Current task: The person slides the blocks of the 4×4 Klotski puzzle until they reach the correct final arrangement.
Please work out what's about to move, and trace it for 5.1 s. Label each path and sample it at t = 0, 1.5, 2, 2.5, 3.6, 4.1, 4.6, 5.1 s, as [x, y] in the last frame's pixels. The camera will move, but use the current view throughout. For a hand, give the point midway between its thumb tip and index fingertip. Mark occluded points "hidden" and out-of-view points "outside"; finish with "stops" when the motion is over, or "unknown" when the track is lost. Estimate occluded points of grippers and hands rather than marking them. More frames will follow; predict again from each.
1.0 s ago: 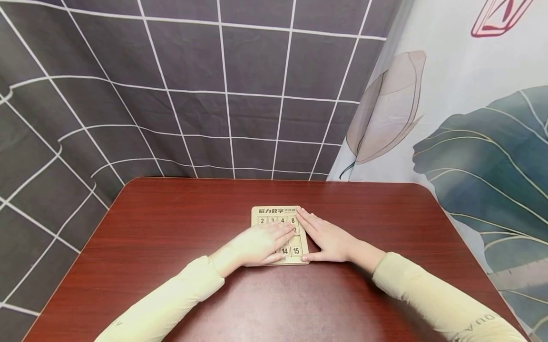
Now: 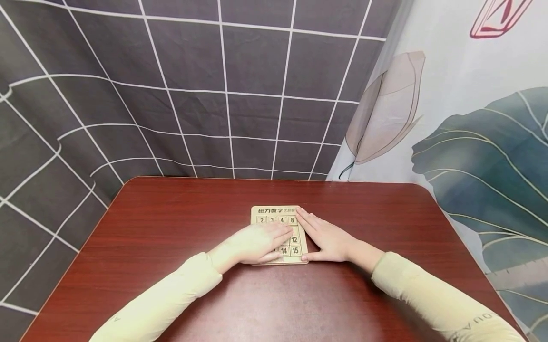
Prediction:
left hand: [291, 244] [285, 235] [288, 234] [291, 234] [279, 233] [274, 232] [261, 233] [271, 235]

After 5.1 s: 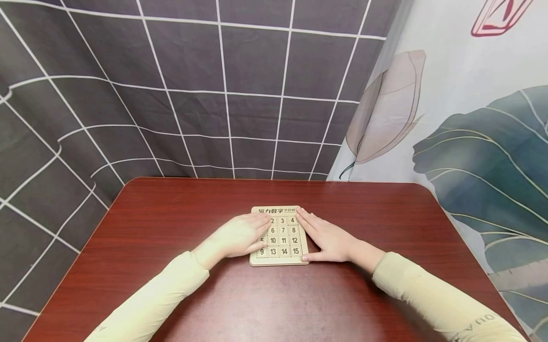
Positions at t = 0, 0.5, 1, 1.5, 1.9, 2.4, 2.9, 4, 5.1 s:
number 9 tile: [262, 252] [262, 252] [262, 252] [262, 252] [262, 252] [262, 252] [262, 252] [262, 241] [262, 240]
number 13 tile: [273, 252] [273, 252] [273, 252] [273, 252] [273, 252] [273, 252] [273, 252] [273, 252] [262, 253]
left hand: [272, 235] [262, 242] [261, 236] [261, 237] [263, 254] [263, 244] [259, 261] [261, 257] [261, 271]

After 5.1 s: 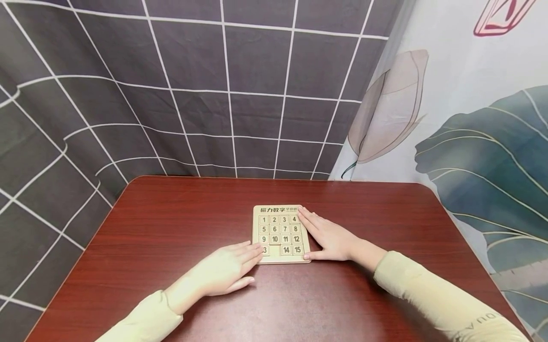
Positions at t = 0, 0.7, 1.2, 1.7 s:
left hand: [263, 269] [282, 266] [278, 266] unknown

